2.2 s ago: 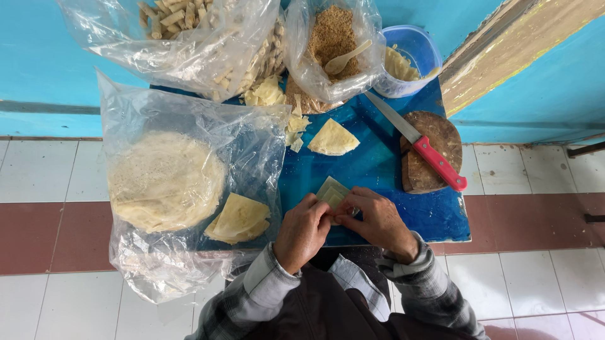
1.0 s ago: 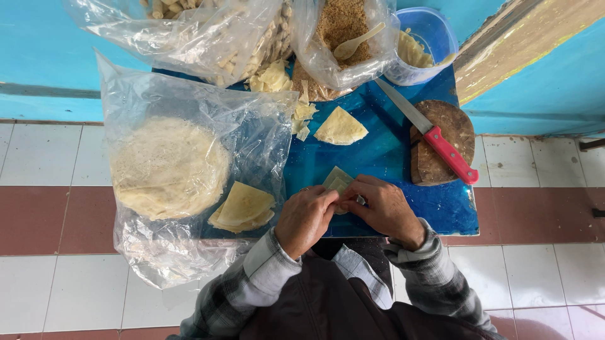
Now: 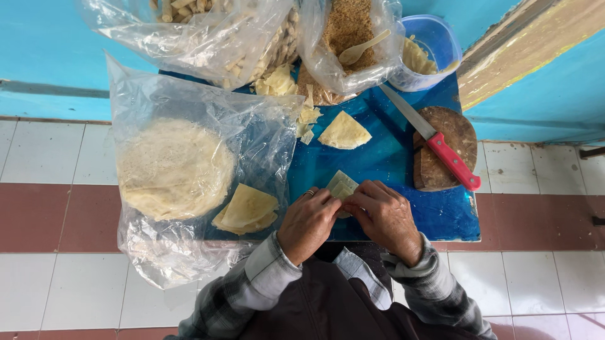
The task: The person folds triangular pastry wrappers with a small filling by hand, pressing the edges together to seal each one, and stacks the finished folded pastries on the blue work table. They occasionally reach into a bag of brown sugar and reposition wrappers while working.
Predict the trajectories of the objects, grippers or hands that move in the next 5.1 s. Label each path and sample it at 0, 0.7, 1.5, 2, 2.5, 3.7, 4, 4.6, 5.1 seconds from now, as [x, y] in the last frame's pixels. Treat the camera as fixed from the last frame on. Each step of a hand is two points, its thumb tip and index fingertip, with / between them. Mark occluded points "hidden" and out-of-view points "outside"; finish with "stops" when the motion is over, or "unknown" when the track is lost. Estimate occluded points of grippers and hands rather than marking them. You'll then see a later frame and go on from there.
small cream plastic spoon: [360, 49] [360, 49] [360, 49] [360, 49] hidden [360, 64] [368, 58] [374, 55] [374, 63]
triangular pastry wrapper: [342, 198] [344, 196] [341, 184] [337, 189] hidden hidden hidden hidden hidden
left hand: [337, 215]/[338, 207] [335, 211]/[339, 203] [336, 195]/[335, 187] [329, 189]/[330, 188] [335, 217]/[334, 208] [333, 223]/[331, 209] stops
right hand: [347, 209]/[349, 201] [353, 209]/[350, 202] [364, 196]/[346, 177] [346, 197]/[344, 180] outside [374, 53]/[375, 62] [391, 53]/[390, 54] [396, 54]/[397, 53] [398, 64]/[397, 64]

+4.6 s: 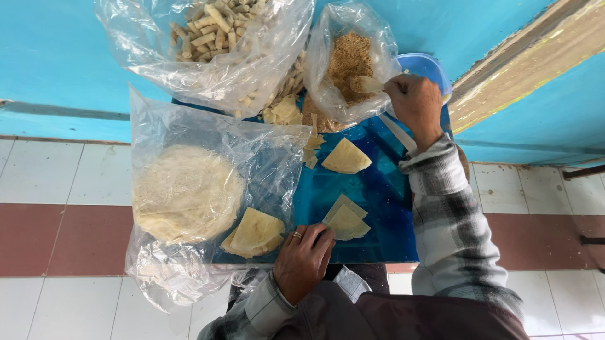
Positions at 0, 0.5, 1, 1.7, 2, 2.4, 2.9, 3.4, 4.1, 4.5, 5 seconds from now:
small cream plastic spoon: [370, 85] [371, 93] [356, 213] [353, 221] [360, 210] [372, 75] [362, 96] stops
left hand: [332, 245]/[332, 233] [331, 242]/[332, 230] [334, 217]/[331, 193] [325, 231]/[326, 212] [339, 228]/[339, 220] [326, 232]/[325, 221] [328, 230]/[320, 227] [324, 231]/[315, 228] [333, 242]/[336, 232] [334, 226]/[333, 221] [335, 218]/[329, 214]
right hand: [390, 84]/[391, 84] [393, 94]/[392, 94] [376, 212]/[375, 205] [375, 230]/[371, 218] [390, 214]/[387, 209] [390, 88]/[387, 79] [376, 213]/[380, 210] [361, 232]/[366, 222] [349, 246]/[350, 228] [344, 228]/[342, 223] [348, 227]/[342, 220]

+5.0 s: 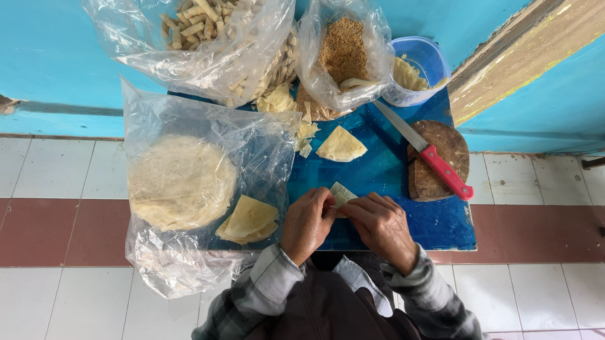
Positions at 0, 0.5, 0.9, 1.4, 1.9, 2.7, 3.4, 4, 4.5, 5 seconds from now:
triangular pastry wrapper: [338, 203] [337, 201] [339, 200] [340, 200] [338, 195] [338, 185] [394, 52] hidden hidden hidden
left hand: [335, 208]/[330, 205] [335, 211]/[332, 209] [331, 204]/[328, 201] [333, 204]/[330, 204] [329, 204]/[332, 197] [327, 197]/[331, 186] [337, 209]/[328, 199] [334, 211]/[331, 201] stops
right hand: [348, 217]/[342, 209] [341, 208]/[342, 202] [343, 213]/[343, 205] [345, 209]/[347, 202] [344, 208]/[344, 196] [349, 195]/[340, 181] [394, 59]/[412, 29] [414, 133]/[408, 123] [410, 104]/[413, 97] [406, 92]/[406, 84]

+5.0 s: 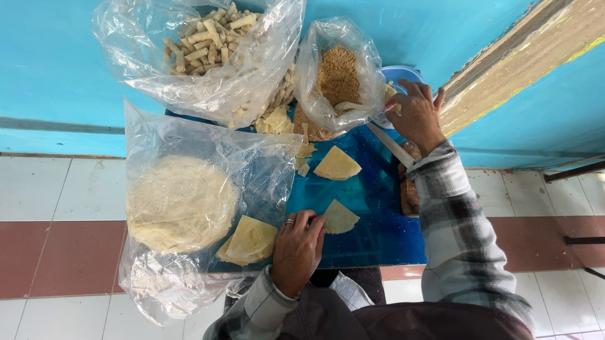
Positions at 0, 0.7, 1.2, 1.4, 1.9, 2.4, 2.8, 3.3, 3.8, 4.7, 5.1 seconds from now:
small cream plastic spoon: [350, 106] [350, 106] [348, 96] [348, 102] [359, 96] [362, 109] [353, 201] [344, 212] [343, 215] stops
left hand: [325, 230]/[323, 218] [325, 233]/[325, 221] [325, 230]/[321, 220] [325, 228]/[317, 228] [321, 226]/[314, 225] [321, 226]/[315, 222] [329, 226]/[321, 197] [329, 222]/[322, 190] [328, 223]/[323, 191] [313, 226]/[308, 212] [313, 224]/[306, 224]
right hand: [390, 114]/[390, 107] [374, 215]/[351, 196] [364, 93]/[359, 93] [364, 91]/[361, 93] [388, 92]/[383, 88] [395, 108]/[390, 104] [382, 196]/[378, 192] [374, 218]/[368, 211] [376, 224]/[366, 215] [373, 231]/[360, 222] [376, 230]/[365, 222]

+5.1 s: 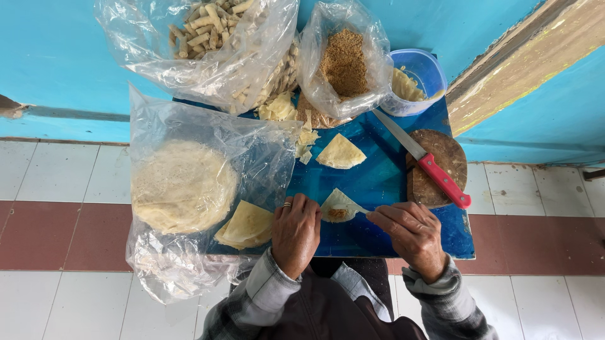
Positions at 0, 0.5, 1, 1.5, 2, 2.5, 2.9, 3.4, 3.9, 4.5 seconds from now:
small cream plastic spoon: [352, 209] [388, 105] [350, 88] stops
left hand: [320, 213]/[314, 213] [326, 214]/[317, 211] [330, 214]/[323, 216] [336, 227]/[334, 210] [333, 220]/[336, 211] [333, 211]/[334, 206] [332, 214]/[334, 211] [335, 221]/[335, 214] [335, 222]/[333, 210] [337, 218]/[335, 205]
right hand: [384, 222]/[372, 213] [423, 118]/[419, 106] [366, 206]/[372, 198] [356, 218]/[358, 209] [345, 227]/[345, 211] [341, 210]/[345, 201] [342, 219]/[343, 208] [342, 217]/[345, 213] [345, 221]/[344, 213] [346, 216]/[347, 207]

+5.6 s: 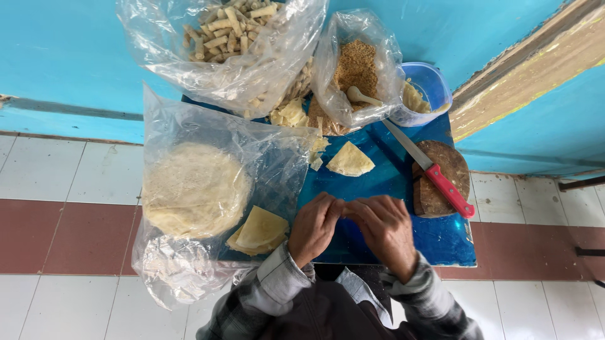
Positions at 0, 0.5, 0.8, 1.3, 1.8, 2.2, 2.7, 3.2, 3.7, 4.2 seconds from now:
triangular pastry wrapper: [350, 160] [350, 160] [348, 159] [345, 157] [360, 138] [341, 203] [352, 218] stops
left hand: [340, 201]/[338, 213] [337, 196]/[342, 210] [337, 198]/[343, 210] [351, 204]/[347, 194] [339, 188]/[337, 164] [319, 208]/[325, 186] [331, 234]/[335, 219] stops
right hand: [350, 212]/[350, 199] [323, 48]/[323, 21] [350, 173]/[354, 161] [348, 155]/[351, 153] [367, 120]/[365, 120] [350, 220]/[345, 210] [381, 142]/[384, 125] [425, 90]/[414, 87] [409, 97]/[408, 100] [411, 105]/[411, 106]

